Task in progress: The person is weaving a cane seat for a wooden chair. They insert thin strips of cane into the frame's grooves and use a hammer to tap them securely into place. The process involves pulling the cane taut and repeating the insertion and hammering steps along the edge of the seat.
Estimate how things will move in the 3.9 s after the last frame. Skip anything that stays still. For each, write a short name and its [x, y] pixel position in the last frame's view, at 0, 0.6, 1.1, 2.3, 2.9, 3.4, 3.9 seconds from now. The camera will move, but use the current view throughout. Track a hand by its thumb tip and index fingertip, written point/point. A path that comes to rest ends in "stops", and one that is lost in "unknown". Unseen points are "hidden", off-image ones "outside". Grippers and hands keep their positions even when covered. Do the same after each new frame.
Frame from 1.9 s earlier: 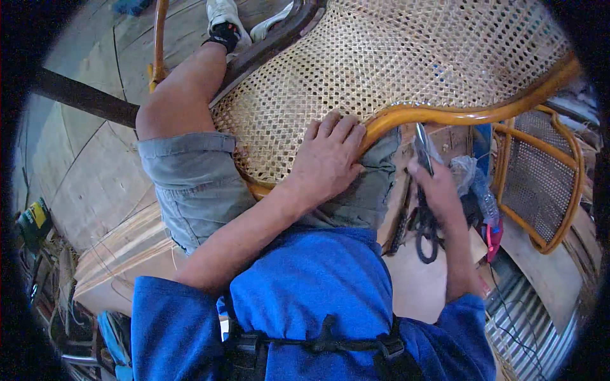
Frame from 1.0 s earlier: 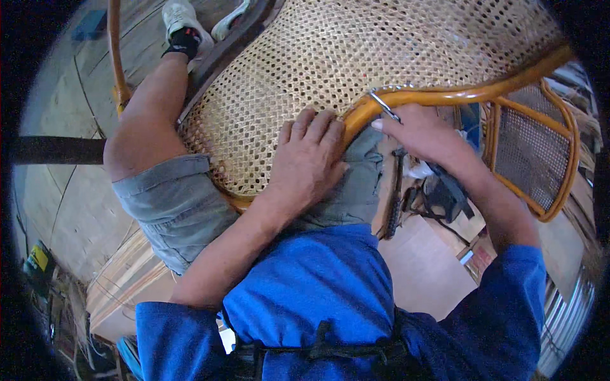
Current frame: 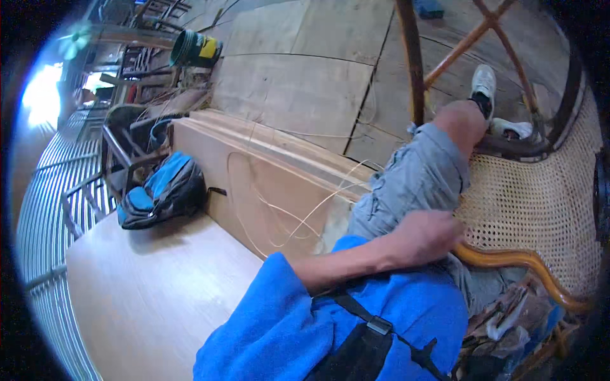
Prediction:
long thin cane strip: [310, 211] [339, 174] [401, 224] [306, 181] [427, 196] [412, 184] [331, 187]
left hand: [453, 239]/[454, 228] [344, 171]/[343, 172] [396, 219]/[395, 221] [333, 173]/[332, 175] [370, 193]/[366, 188] [323, 172]/[321, 169] [320, 157]/[325, 165]
right hand: [476, 319]/[484, 317] [531, 243]/[532, 236] [435, 205]/[429, 206] unknown

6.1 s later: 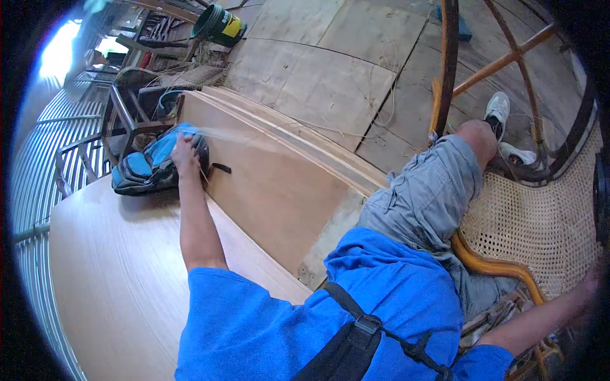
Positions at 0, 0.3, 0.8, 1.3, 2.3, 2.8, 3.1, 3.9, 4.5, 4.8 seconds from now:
long thin cane strip: [248, 141] [232, 161] [440, 106] [460, 131] [449, 151] [459, 159] [458, 156] [476, 180] [483, 256] [484, 260]
left hand: [182, 135]/[192, 138] [216, 150]/[217, 152] [424, 167]/[434, 172] [369, 138]/[369, 143] [352, 111]/[347, 113] [392, 138]/[390, 139] [386, 133]/[382, 135] [436, 135]/[440, 129] [454, 229]/[453, 224] [437, 214]/[435, 209]

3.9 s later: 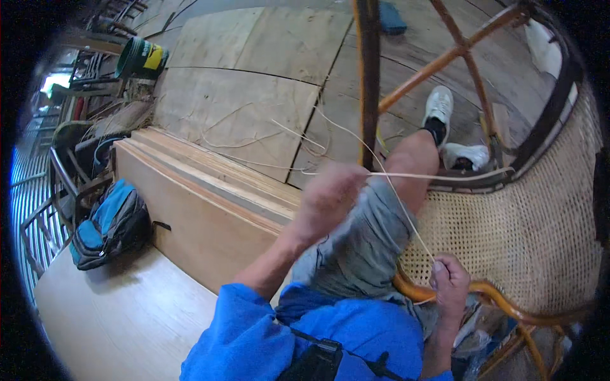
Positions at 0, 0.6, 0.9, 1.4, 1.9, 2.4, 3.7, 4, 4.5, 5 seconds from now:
long thin cane strip: [412, 224] [425, 297] [428, 297] [452, 293] [436, 313] [427, 320] [419, 321] [399, 320] [379, 316] [430, 328]
knife with black wrapped handle: hidden hidden hidden [459, 334] [459, 334] [462, 333] [419, 345] [413, 344] [419, 342] [433, 355]
left hand: [357, 185]/[363, 176] [386, 285]/[386, 277] [366, 272]/[364, 265] [413, 287]/[407, 291] [414, 311]/[414, 305] [405, 322]/[400, 312] [409, 326]/[407, 319] [374, 321]/[371, 317] [315, 308]/[307, 306] [415, 328]/[414, 320]
right hand: [437, 265]/[434, 262] [455, 316]/[455, 314] [469, 320]/[468, 318] [440, 351]/[440, 350] [422, 351]/[423, 350] [459, 329]/[466, 333] [424, 330]/[423, 318] [418, 329]/[416, 317] [427, 326]/[423, 317] [446, 343]/[444, 329]

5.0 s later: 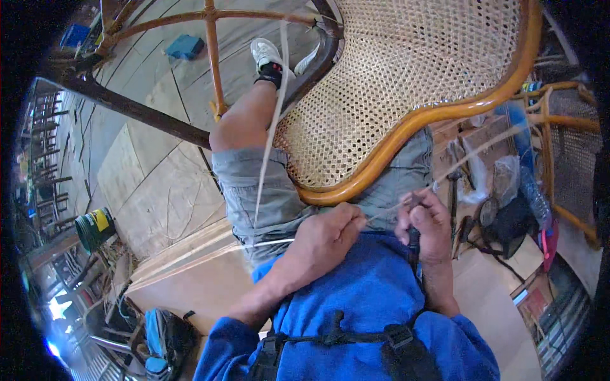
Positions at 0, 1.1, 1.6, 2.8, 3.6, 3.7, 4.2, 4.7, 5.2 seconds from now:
long thin cane strip: [381, 212] [345, 229] [319, 240] [343, 225] [211, 153] [190, 156] [306, 235] [248, 267] [394, 169]
knife with black wrapped handle: [414, 236] [382, 238] [390, 233] [401, 229] [368, 203] [308, 226] [417, 212] [552, 203] [437, 182]
left hand: [361, 226]/[358, 219] [319, 250]/[320, 247] [262, 274]/[262, 275] [296, 254]/[297, 249] [108, 226]/[129, 225] [86, 276]/[120, 261] [174, 234]/[197, 245] [123, 251]/[134, 251] [353, 201]/[347, 176]
right hand: [416, 210]/[405, 199] [370, 225]/[366, 213] [381, 210]/[378, 206] [395, 202]/[388, 199] [364, 163]/[344, 167] [271, 223]/[272, 220] [451, 167]/[439, 164] [595, 177]/[591, 170] [452, 132]/[441, 125]

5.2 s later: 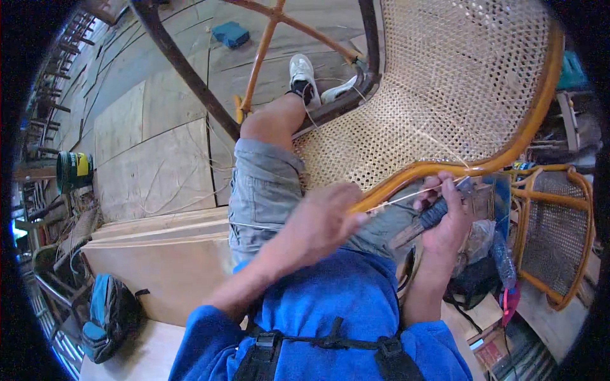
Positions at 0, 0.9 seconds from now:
long thin cane strip: [400, 199] [344, 188]
knife with black wrapped handle: [431, 216] [426, 196]
left hand: [362, 216]/[359, 196] [256, 209]/[249, 207]
right hand: [451, 181]/[443, 175] [435, 169]/[435, 167]

